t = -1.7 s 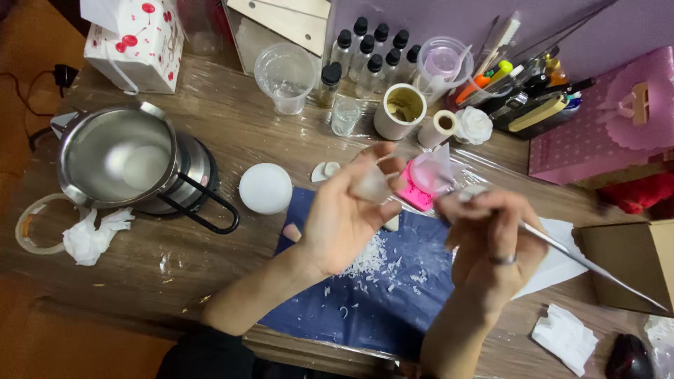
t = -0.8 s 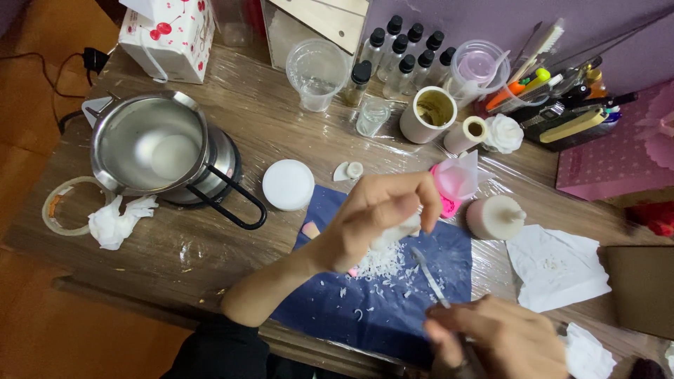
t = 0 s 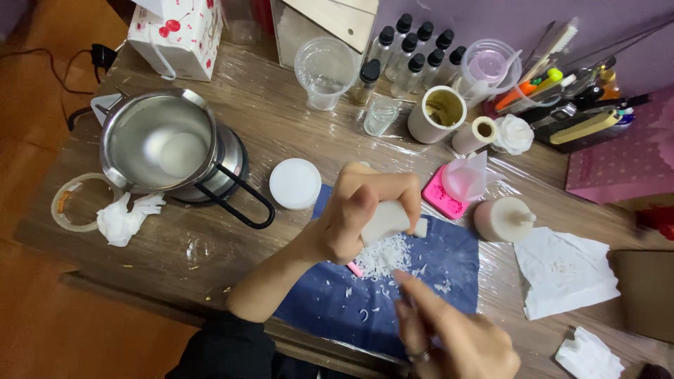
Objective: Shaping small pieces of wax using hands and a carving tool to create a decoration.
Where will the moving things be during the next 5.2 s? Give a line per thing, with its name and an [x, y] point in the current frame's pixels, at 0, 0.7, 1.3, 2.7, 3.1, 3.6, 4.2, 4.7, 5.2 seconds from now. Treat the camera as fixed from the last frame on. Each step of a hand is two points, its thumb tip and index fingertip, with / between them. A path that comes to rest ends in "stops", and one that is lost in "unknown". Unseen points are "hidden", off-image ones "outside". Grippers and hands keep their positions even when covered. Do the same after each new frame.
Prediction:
large white wax piece: [385, 220] [410, 244] [417, 228] [393, 224] [413, 236] [411, 221] [406, 205] [384, 187] [444, 248]
metal carving tool: [409, 300] [405, 281] [402, 263] [395, 269] [400, 268] [400, 249] [397, 240] [395, 233] [494, 258]
left hand: [368, 193]/[407, 235] [414, 222]/[424, 246] [410, 196]/[430, 241] [393, 193]/[406, 242] [417, 201]/[422, 248] [405, 187]/[418, 235] [399, 169]/[416, 222] [380, 146]/[397, 201] [455, 226]/[468, 240]
right hand: [404, 303]/[404, 271] [418, 293]/[399, 265] [415, 281]/[413, 250] [408, 301]/[398, 259] [407, 302]/[399, 259] [402, 283]/[403, 244] [397, 262]/[399, 232] [401, 262]/[403, 236] [533, 242]/[505, 237]

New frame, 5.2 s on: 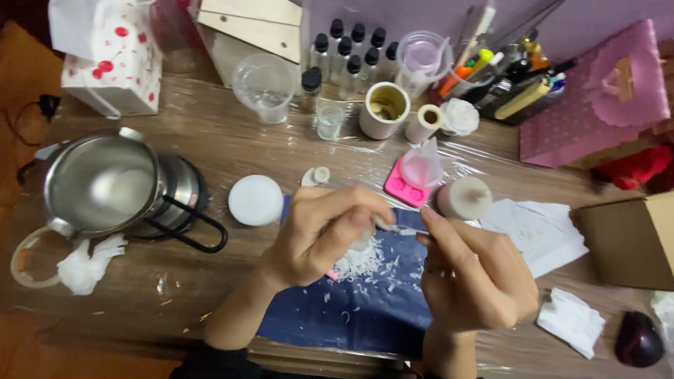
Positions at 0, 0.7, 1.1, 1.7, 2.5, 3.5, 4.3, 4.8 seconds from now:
large white wax piece: [362, 234] hidden hidden [301, 226] [316, 223] [333, 228] [335, 215] [333, 223]
metal carving tool: [419, 235] [411, 227] [448, 241] [368, 256] [336, 258] [346, 255] stops
left hand: [361, 212]/[390, 222] [377, 225]/[390, 223] [351, 239]/[381, 249] [312, 216]/[334, 204] [318, 192]/[341, 225] [342, 199]/[363, 244] [335, 187]/[358, 234] [337, 193]/[349, 239]
right hand: [451, 214]/[424, 213] [423, 213]/[413, 212] [452, 240]/[444, 219] [365, 266]/[364, 234] [350, 277]/[339, 249] [368, 279]/[350, 248] [355, 276]/[346, 240] [356, 271]/[344, 242]

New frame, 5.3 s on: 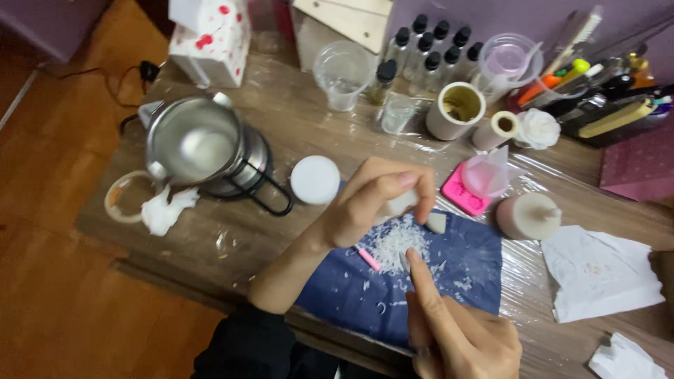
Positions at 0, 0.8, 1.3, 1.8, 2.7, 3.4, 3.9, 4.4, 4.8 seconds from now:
large white wax piece: [400, 203] [315, 242] [424, 223] [418, 218] [431, 226] [439, 214] [429, 201] [423, 197] [436, 225]
metal carving tool: [408, 271] [446, 285] [426, 256] [416, 244] hidden hidden [421, 223] [419, 225] [420, 246]
left hand: [414, 178]/[420, 218] [325, 218]/[341, 254] [441, 185]/[474, 225] [438, 187]/[457, 237] [447, 189]/[455, 232] [441, 172]/[453, 207] [445, 170]/[450, 222] [439, 160]/[449, 217] [450, 190]/[451, 245]
right hand: [425, 285]/[408, 255] [453, 297]/[445, 263] [435, 277]/[427, 247] [426, 274]/[419, 236] [431, 265]/[424, 233] [445, 247]/[422, 212] [425, 244]/[423, 222] [420, 244]/[420, 220] [422, 260]/[422, 236]

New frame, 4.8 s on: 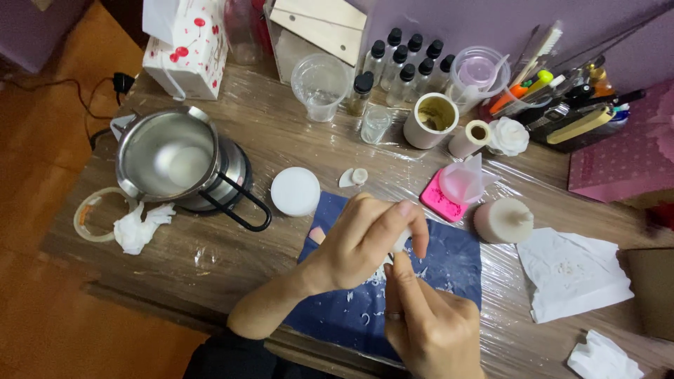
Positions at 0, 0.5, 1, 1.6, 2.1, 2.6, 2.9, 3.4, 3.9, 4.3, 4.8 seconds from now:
large white wax piece: [401, 239] [383, 230] [399, 257] [359, 199] [375, 242] [377, 242] [370, 235] [377, 219] [375, 231] [374, 223] [383, 225]
metal carving tool: [391, 259] [404, 255] [393, 277] [408, 235] [412, 273] [421, 277] [424, 278] [460, 250] [391, 269] [393, 269] [395, 259]
left hand: [410, 205]/[418, 257] [380, 189]/[410, 240] [409, 221]/[413, 274] [337, 171]/[388, 190] [422, 254]/[412, 258] [426, 268]/[425, 262] [422, 261]/[411, 262] [427, 232]/[434, 237] [391, 204]/[424, 235] [410, 218]/[420, 251] [411, 204]/[413, 248]
right hand: [394, 272]/[392, 249] [405, 268]/[409, 250] [396, 288]/[397, 269] [410, 254]/[412, 230] [413, 274]/[420, 254] [418, 278]/[422, 265] [421, 280]/[417, 261] [456, 266]/[460, 248] [395, 283]/[383, 266] [395, 284]/[388, 250] [399, 282]/[390, 251]

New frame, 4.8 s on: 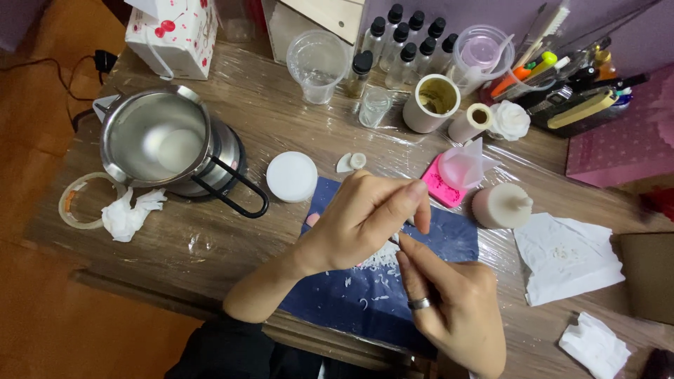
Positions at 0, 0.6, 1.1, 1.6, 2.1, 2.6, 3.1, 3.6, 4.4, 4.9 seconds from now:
large white wax piece: [389, 209] [401, 213] [405, 213] [418, 219] [392, 201] [398, 213] [398, 216] [407, 220] [410, 227] [419, 229]
left hand: [421, 186]/[420, 233] [412, 170]/[424, 234] [414, 181]/[421, 223] [421, 189]/[429, 234] [398, 158]/[412, 218] [405, 179]/[409, 230] [405, 182]/[411, 237] [420, 185]/[423, 242] [416, 198]/[418, 241] [428, 198]/[424, 243]
right hand: [402, 267]/[393, 236] [400, 255]/[392, 242] [402, 262]/[397, 233] [400, 258]/[396, 257] [400, 262]/[393, 234] [397, 268]/[391, 241] [397, 268]/[390, 243] [404, 269]/[395, 247] [400, 270]/[387, 245] [402, 263]/[394, 259]

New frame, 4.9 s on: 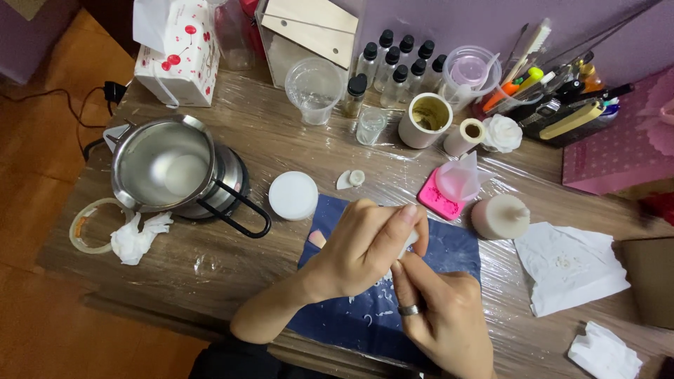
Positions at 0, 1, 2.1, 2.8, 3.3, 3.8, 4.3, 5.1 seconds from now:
large white wax piece: [409, 240] [363, 229] [395, 256] [412, 253] [395, 249] [398, 261] [397, 251] [363, 250]
metal carving tool: [398, 262] [413, 261] [385, 277] [386, 275] [388, 274] [412, 302] [439, 332] [376, 288]
left hand: [414, 211]/[415, 254] [406, 246]/[395, 251] [414, 226]/[416, 257] [420, 222]/[415, 269] [398, 207]/[410, 271] [401, 244]/[403, 268] [389, 225]/[411, 261] [357, 221]/[388, 263]
right hand: [398, 274]/[390, 270] [412, 269]/[411, 245] [388, 292]/[387, 269] [397, 288]/[404, 308] [391, 289]/[375, 299] [390, 286]/[378, 305] [394, 272]/[382, 302] [372, 297]/[369, 304]

